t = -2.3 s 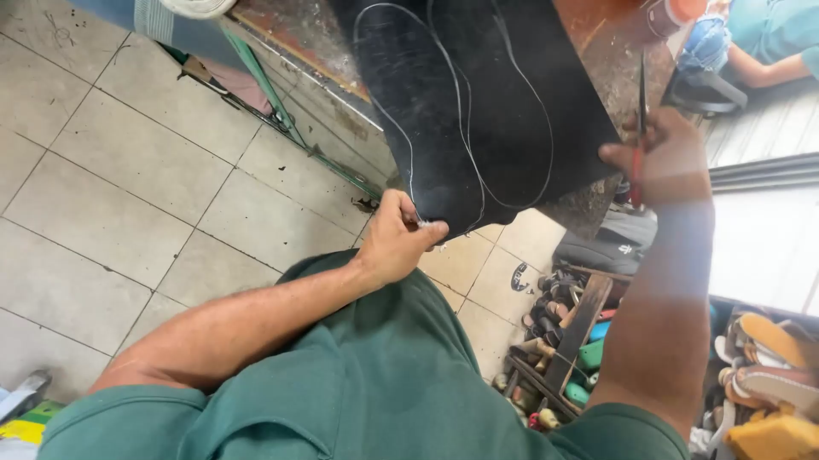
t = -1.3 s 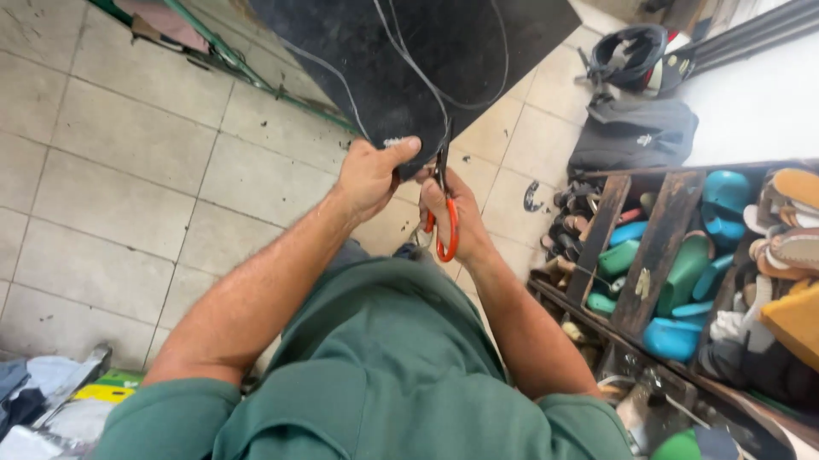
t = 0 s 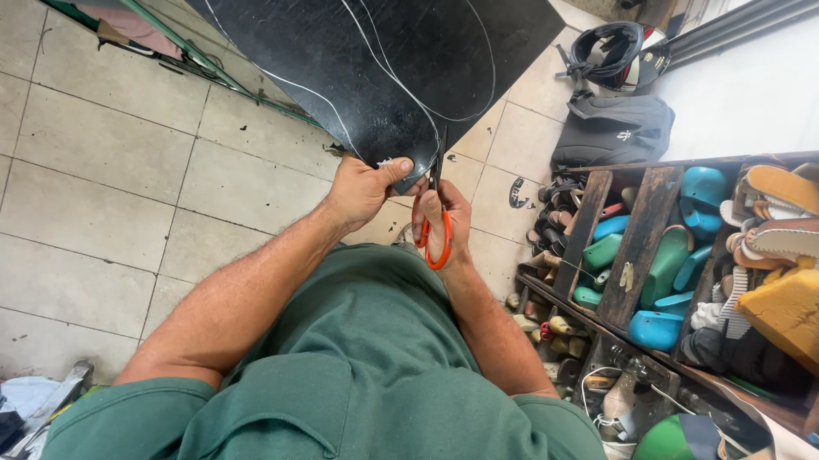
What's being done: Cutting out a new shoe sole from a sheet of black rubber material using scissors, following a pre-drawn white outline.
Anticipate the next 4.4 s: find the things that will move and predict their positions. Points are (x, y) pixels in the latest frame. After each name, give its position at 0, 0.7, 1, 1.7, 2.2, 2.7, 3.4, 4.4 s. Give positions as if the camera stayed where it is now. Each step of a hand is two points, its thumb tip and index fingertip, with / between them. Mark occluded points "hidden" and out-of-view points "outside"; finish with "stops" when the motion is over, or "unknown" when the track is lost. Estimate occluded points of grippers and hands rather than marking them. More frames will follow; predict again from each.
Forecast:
orange-handled scissors: (435, 211) (442, 199) (442, 208) (432, 202) (426, 205) (426, 204) (414, 207) (416, 224)
black rubber sheet: (397, 70) (401, 75) (393, 76) (388, 80) (380, 80) (382, 84) (378, 84) (377, 102)
left hand: (415, 160)/(414, 155) (407, 170)/(405, 162) (405, 175)/(402, 166) (392, 189)/(391, 181) (385, 196)/(386, 187) (383, 203)/(382, 192) (361, 174)/(356, 163) (363, 192)/(361, 177)
right hand: (430, 189)/(416, 195) (433, 184)/(421, 190) (422, 196)/(419, 199) (418, 185)/(413, 194) (407, 194)/(406, 171) (400, 199)/(409, 172) (390, 226)/(402, 203) (400, 231)/(399, 223)

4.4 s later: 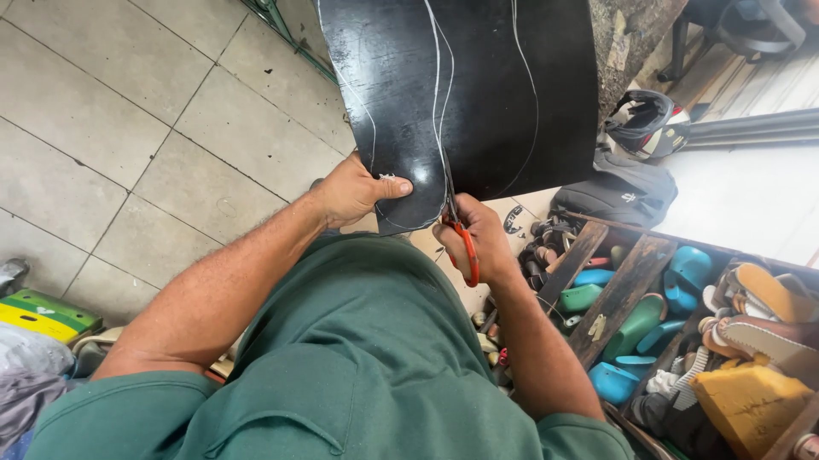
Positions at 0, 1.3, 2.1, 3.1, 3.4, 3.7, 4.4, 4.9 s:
orange-handled scissors: (458, 227) (459, 210) (460, 210) (468, 221) (463, 241) (462, 231) (460, 204) (459, 206)
black rubber sheet: (458, 96) (462, 81) (460, 76) (462, 82) (465, 81) (463, 82) (460, 79) (462, 86)
left hand: (413, 181)/(415, 165) (417, 193)/(416, 175) (398, 136)/(398, 124) (428, 159)/(427, 145) (428, 159)/(428, 143) (426, 161)/(428, 147) (425, 166)/(426, 153) (421, 174)/(425, 159)
right hand: (440, 230)/(442, 221) (433, 196)/(433, 198) (427, 197)/(436, 206) (430, 181)/(439, 181) (434, 182)/(439, 181) (435, 178)/(439, 175) (425, 170)/(433, 165) (425, 171)/(435, 169)

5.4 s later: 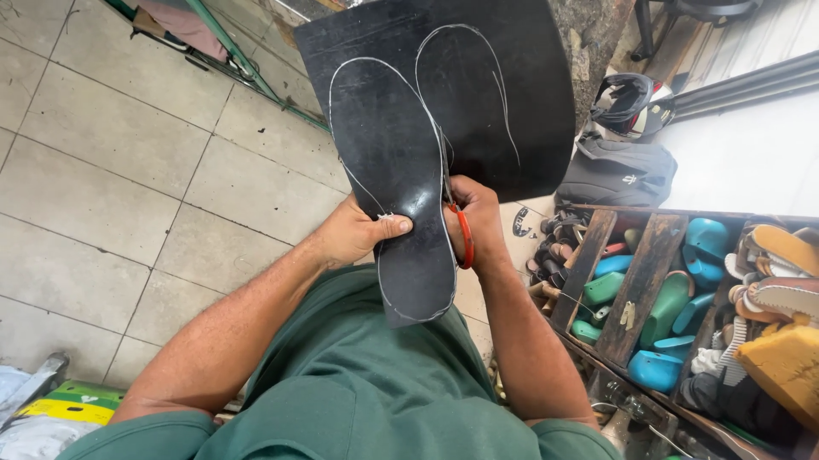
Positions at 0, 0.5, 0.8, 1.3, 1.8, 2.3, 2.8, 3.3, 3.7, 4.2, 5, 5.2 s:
orange-handled scissors: (458, 222) (460, 216) (461, 211) (466, 213) (474, 214) (476, 206) (480, 201) (483, 195) (484, 194) (481, 207) (494, 206) (496, 202)
black rubber sheet: (442, 128) (444, 117) (452, 115) (459, 109) (464, 105) (470, 102) (473, 99) (475, 97) (477, 100) (464, 93) (487, 107) (493, 105)
left hand: (420, 221)/(421, 206) (404, 209)/(402, 184) (403, 159)/(400, 147) (407, 163)/(406, 149) (409, 171)/(413, 155) (410, 179)/(414, 162) (413, 178)/(417, 157) (418, 187)/(421, 168) (413, 192)/(418, 171) (420, 139)/(384, 14) (436, 160)/(451, 98) (437, 160)/(457, 100)
right hand: (432, 201)/(427, 194) (437, 201)/(433, 201) (430, 187)/(429, 186) (441, 192)/(440, 191) (446, 188)/(443, 187) (444, 183)/(443, 181) (452, 184)/(449, 181) (457, 179)/(453, 172) (451, 173)/(451, 162) (446, 188)/(445, 185) (455, 181)/(464, 182) (460, 179)/(466, 181)

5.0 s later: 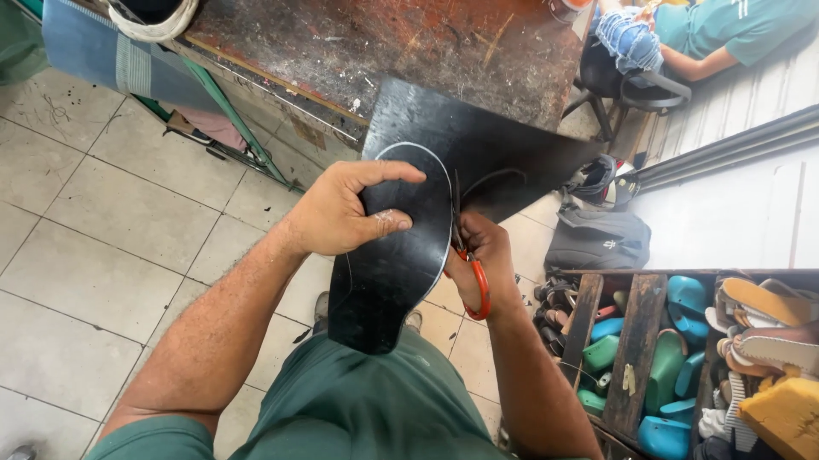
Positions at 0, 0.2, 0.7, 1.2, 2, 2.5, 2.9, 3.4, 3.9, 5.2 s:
orange-handled scissors: (467, 258) (468, 254) (466, 252) (469, 248) (476, 244) (480, 245) (486, 241) (486, 238) (491, 244) (483, 165)
black rubber sheet: (448, 176) (452, 174) (445, 177) (440, 182) (431, 196) (425, 215) (421, 221) (415, 226) (407, 226) (404, 170)
left hand: (412, 217)/(421, 171) (413, 217)/(425, 172) (413, 219)/(427, 175) (409, 226)/(429, 184) (400, 238)/(430, 202) (400, 233)/(433, 200) (402, 233)/(437, 204) (396, 233)/(434, 208) (398, 224)/(420, 208) (328, 79)/(321, 39)
right hand: (433, 238)/(441, 239) (437, 236)/(442, 238) (437, 235)/(442, 237) (432, 235)/(441, 234) (443, 237)/(450, 234) (446, 242)/(450, 234) (450, 240)/(456, 229) (452, 243)/(455, 232) (455, 243)/(462, 236) (446, 162)/(454, 155)

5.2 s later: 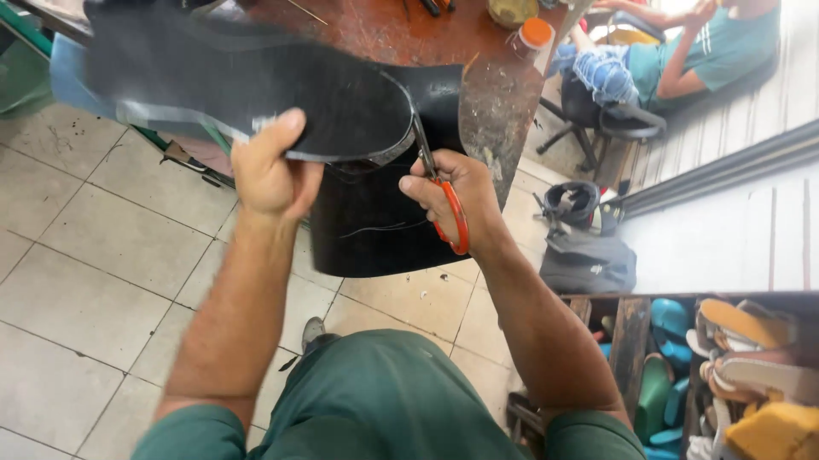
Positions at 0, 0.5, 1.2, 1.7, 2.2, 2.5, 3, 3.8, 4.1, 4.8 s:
orange-handled scissors: (438, 185) (464, 155) (378, 210) (479, 128) (477, 127) (474, 123) (470, 129) (479, 135) (481, 131) (491, 139)
black rubber sheet: (371, 192) (413, 184) (327, 246) (356, 109) stops
black rubber sole cutout: hidden hidden hidden (353, 36) (373, 79) (371, 77) (373, 66) (374, 65) (376, 60) (377, 47)
left hand: (290, 106)/(283, 72) (367, 127)/(353, 128) (279, 275)/(262, 262) (370, 51)/(370, 40) (422, 112)/(421, 99) (424, 114)/(429, 109) (425, 106)/(437, 113) (422, 110)/(433, 118) (424, 108)/(434, 115) (426, 102)/(434, 111)
right hand: (403, 183)/(411, 177) (439, 149)/(445, 159) (353, 228)/(363, 222) (457, 127)/(456, 130) (458, 111)/(452, 124) (457, 104)/(450, 120) (459, 111)/(449, 127) (455, 128)/(457, 133) (465, 114)/(458, 125) (460, 139)/(465, 139)

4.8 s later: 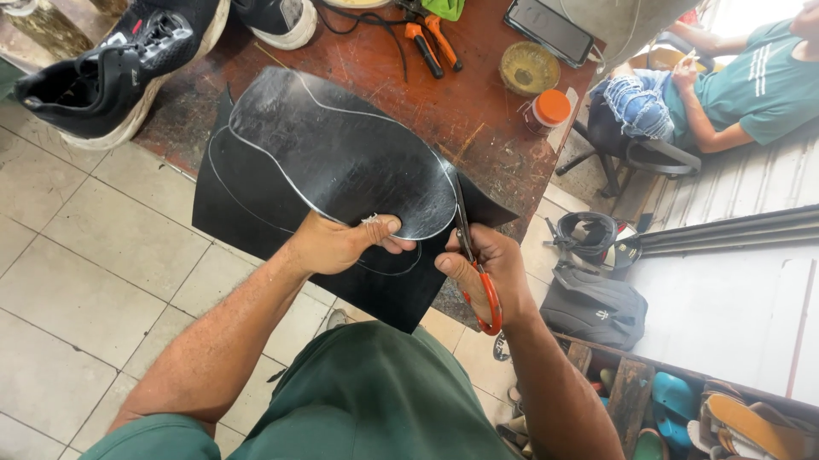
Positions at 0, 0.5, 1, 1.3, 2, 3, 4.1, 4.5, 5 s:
orange-handled scissors: (473, 259) (477, 259) (480, 248) (482, 242) (481, 238) (481, 223) (478, 213) (494, 197) (464, 174)
black rubber sole cutout: (343, 156) (348, 147) (360, 139) (373, 130) (380, 131) (384, 125) (389, 125) (400, 133) (283, 74)
left hand: (398, 220)/(407, 230) (400, 222)/(407, 231) (395, 217)/(399, 226) (410, 211)/(414, 219) (407, 211)/(414, 216) (405, 202)/(410, 209) (401, 200)/(407, 203) (404, 202)/(406, 208) (330, 168)/(333, 151)
right hand: (437, 258)/(444, 253) (438, 259)/(446, 257) (442, 249)/(452, 241) (441, 243)/(450, 236) (443, 234)/(455, 232) (446, 222)/(454, 214) (444, 206)/(449, 201) (464, 189)/(471, 186) (445, 192)/(461, 163)

